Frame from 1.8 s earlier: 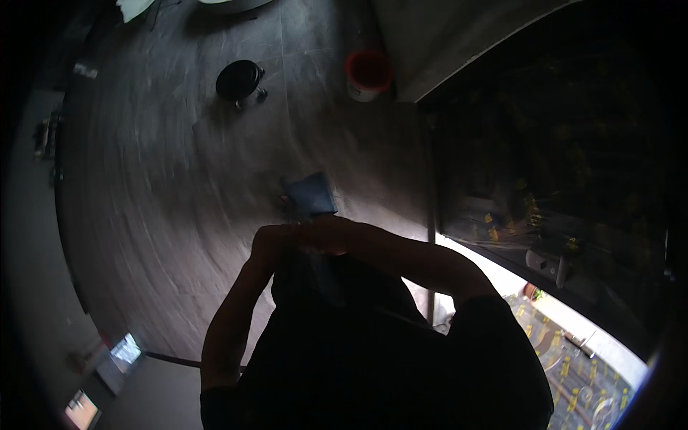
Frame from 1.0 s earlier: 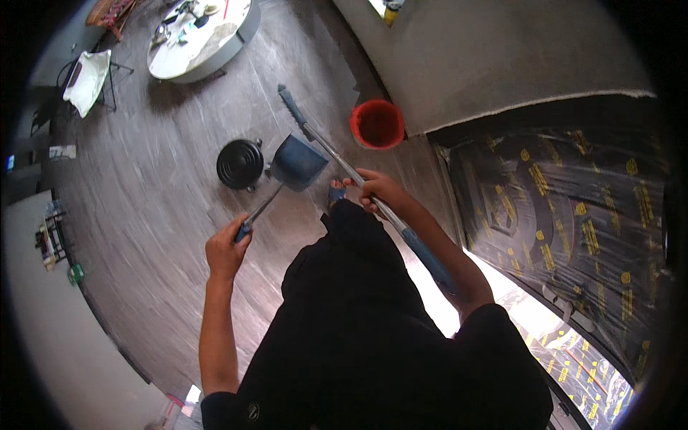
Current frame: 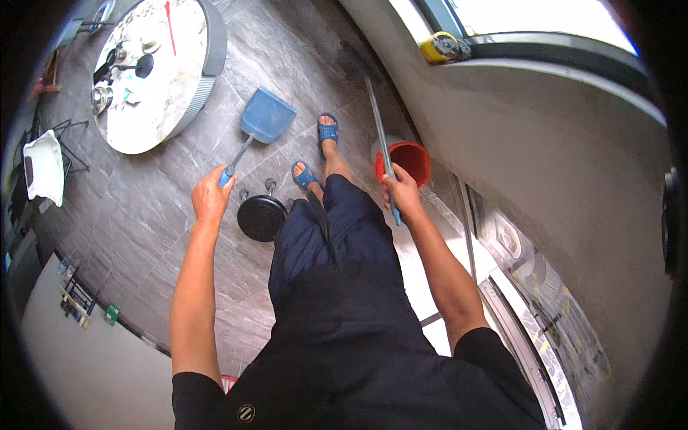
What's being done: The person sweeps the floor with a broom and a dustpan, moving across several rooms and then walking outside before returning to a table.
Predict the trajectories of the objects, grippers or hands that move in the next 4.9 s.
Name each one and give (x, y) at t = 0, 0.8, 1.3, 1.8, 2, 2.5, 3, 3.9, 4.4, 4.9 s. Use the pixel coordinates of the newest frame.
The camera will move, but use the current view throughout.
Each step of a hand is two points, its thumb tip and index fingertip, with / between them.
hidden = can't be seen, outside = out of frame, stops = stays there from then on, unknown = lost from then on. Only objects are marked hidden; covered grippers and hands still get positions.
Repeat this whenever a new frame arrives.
blue long-handled dustpan: (267, 117) (264, 76) (263, 79) (263, 93) (260, 106) (285, 170) (406, 250) (437, 229) (439, 235) (378, 267)
blue broom with metal handle: (380, 134) (334, 122) (358, 113) (359, 125) (363, 139) (360, 224) (373, 266) (379, 262) (382, 263) (374, 259)
left hand: (233, 178)/(223, 168) (222, 128)/(215, 121) (208, 153)/(202, 143) (219, 201)/(210, 188) (224, 209)/(214, 199) (195, 280)/(188, 266) (262, 347)/(253, 329) (299, 281)/(310, 279) (300, 285)/(312, 284) (278, 338)/(286, 329)
right hand: (385, 179)/(385, 169) (370, 179)/(371, 167) (381, 167)/(384, 158) (379, 184)/(383, 172) (379, 206)/(386, 191) (363, 270)/(369, 253) (375, 295)/(373, 289) (382, 296)/(385, 283) (384, 295)/(386, 283) (392, 288)/(393, 274)

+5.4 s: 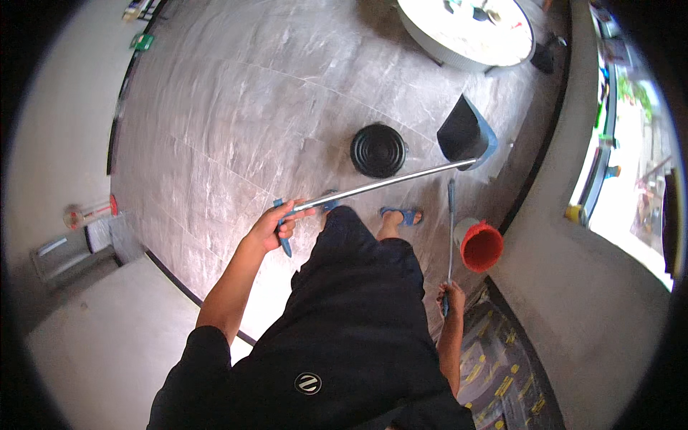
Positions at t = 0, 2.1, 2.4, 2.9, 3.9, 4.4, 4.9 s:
blue long-handled dustpan: (467, 135) (176, 70) (176, 69) (172, 74) (182, 75) (186, 38) outside
blue broom with metal handle: (450, 245) (250, 11) (218, 45) (185, 64) (166, 39) outside outside
left hand: (291, 201)/(305, 204) (156, 97)/(157, 97) (158, 92)/(159, 90) (160, 98)/(162, 96) (162, 106)/(164, 107) (155, 58)/(158, 60) (176, 2)/(179, 3)
right hand: (446, 284)/(448, 279) (249, 19)/(249, 22) (212, 58)/(215, 60) (184, 62)/(192, 64) (168, 41)/(170, 44) outside outside

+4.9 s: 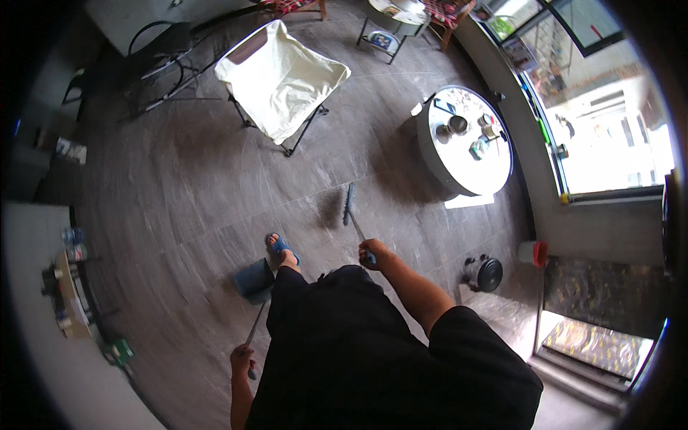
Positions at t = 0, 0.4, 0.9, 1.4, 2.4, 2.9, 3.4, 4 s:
blue long-handled dustpan: (255, 282) (231, 229) (306, 146) (362, 87) (376, 68) (376, 67) (371, 67) (365, 67)
blue broom with metal handle: (357, 227) (359, 230) (380, 198) (414, 130) (436, 70) (403, 77) (403, 75) (398, 79)
left hand: (251, 349)/(249, 344) (205, 276)/(203, 268) (252, 189)/(252, 180) (332, 99)/(329, 97) (366, 74)/(361, 74) (368, 73)/(363, 73) (360, 75)/(356, 74) (360, 82)/(355, 80)
right hand: (359, 245)/(362, 247) (361, 249)/(362, 252) (379, 219)/(379, 223) (417, 153)/(417, 157) (435, 79)/(434, 82) (422, 85)/(418, 91) (419, 87)/(417, 93) (424, 90)/(420, 96)

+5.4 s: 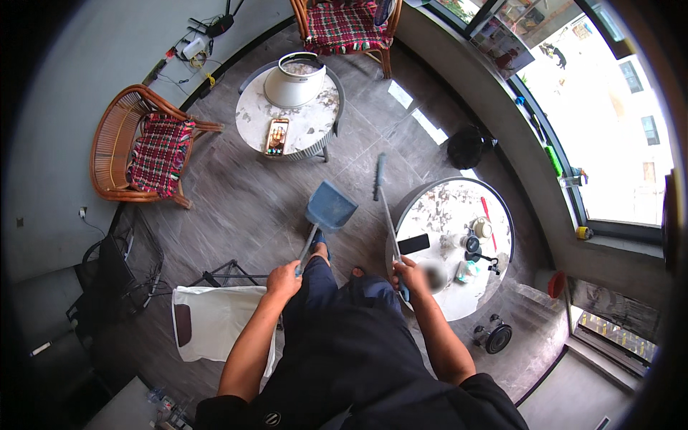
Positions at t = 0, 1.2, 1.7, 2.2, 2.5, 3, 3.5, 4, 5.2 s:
blue long-handled dustpan: (330, 207) (383, 139) (390, 118) (371, 103) (362, 103) (363, 101) (377, 99) (400, 103) (404, 97)
blue broom with metal handle: (389, 224) (451, 118) (458, 86) (456, 80) (447, 74) (426, 72) (462, 87) (471, 90) (462, 65)
left hand: (300, 274)/(297, 261) (395, 111)/(392, 107) (403, 67)/(401, 65) (392, 50)/(391, 48) (386, 53)/(386, 52) (378, 57)/(381, 56) (392, 47)/(394, 46) (422, 53)/(423, 53) (424, 29)/(413, 32)
right hand: (394, 262)/(398, 256) (461, 138)/(457, 143) (467, 97)/(463, 106) (465, 90)/(463, 98) (448, 84)/(448, 91) (437, 82)/(433, 89) (461, 92)/(461, 102) (473, 95)/(472, 104) (473, 72)/(472, 82)

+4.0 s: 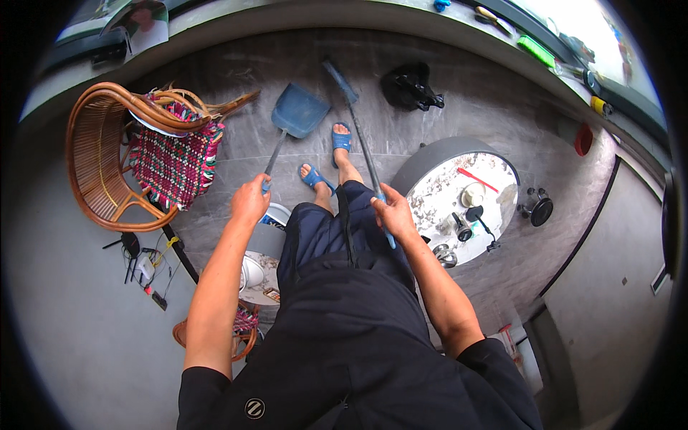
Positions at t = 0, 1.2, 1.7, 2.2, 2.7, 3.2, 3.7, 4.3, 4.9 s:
blue broom with metal handle: (364, 150) (319, 145) (303, 125) (273, 125) (258, 103) (254, 110) (264, 111) (269, 115) (290, 128)
rattan armchair with plaid cushion: (151, 156) (151, 156) (151, 156) (157, 141) (173, 187) (177, 196) (151, 194) stops
left hand: (268, 193)/(265, 180) (220, 151)/(219, 153) (117, 191)/(116, 196) (139, 216)/(139, 223) (173, 256)/(173, 259) (186, 267)/(190, 271) (203, 220)/(207, 220) (247, 187)/(246, 152) (263, 161)/(258, 142)
right hand: (374, 201)/(382, 186) (349, 214)/(358, 193) (314, 205)/(332, 186) (288, 185)/(306, 168) (273, 155)/(288, 143) (270, 162)/(287, 150) (279, 169)/(299, 155) (283, 180)/(300, 166) (315, 194)/(329, 182)

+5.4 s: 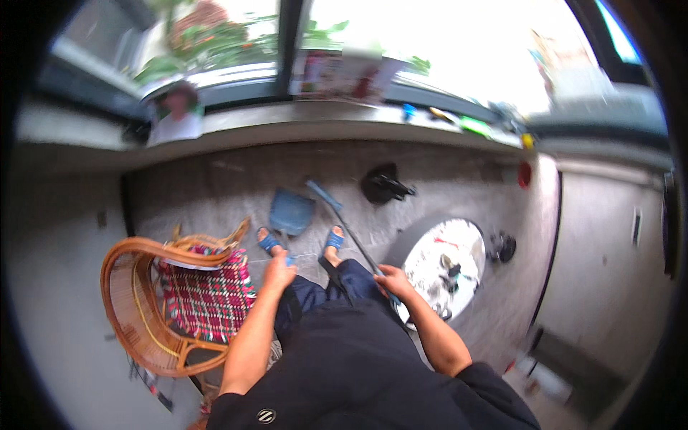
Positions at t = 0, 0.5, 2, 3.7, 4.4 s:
blue long-handled dustpan: (290, 213) (278, 214) (358, 327) (424, 330) (454, 344)
blue broom with metal handle: (355, 239) (388, 263) (371, 394) (430, 411) (435, 417)
left hand: (293, 265)/(285, 251) (281, 262)/(278, 245) (402, 375)/(406, 370) (463, 376)/(463, 375) (481, 381)/(481, 379)
right hand: (376, 279)/(380, 267) (391, 297)/(394, 287) (353, 397)/(351, 398) (425, 414)/(424, 414) (435, 417)/(435, 418)

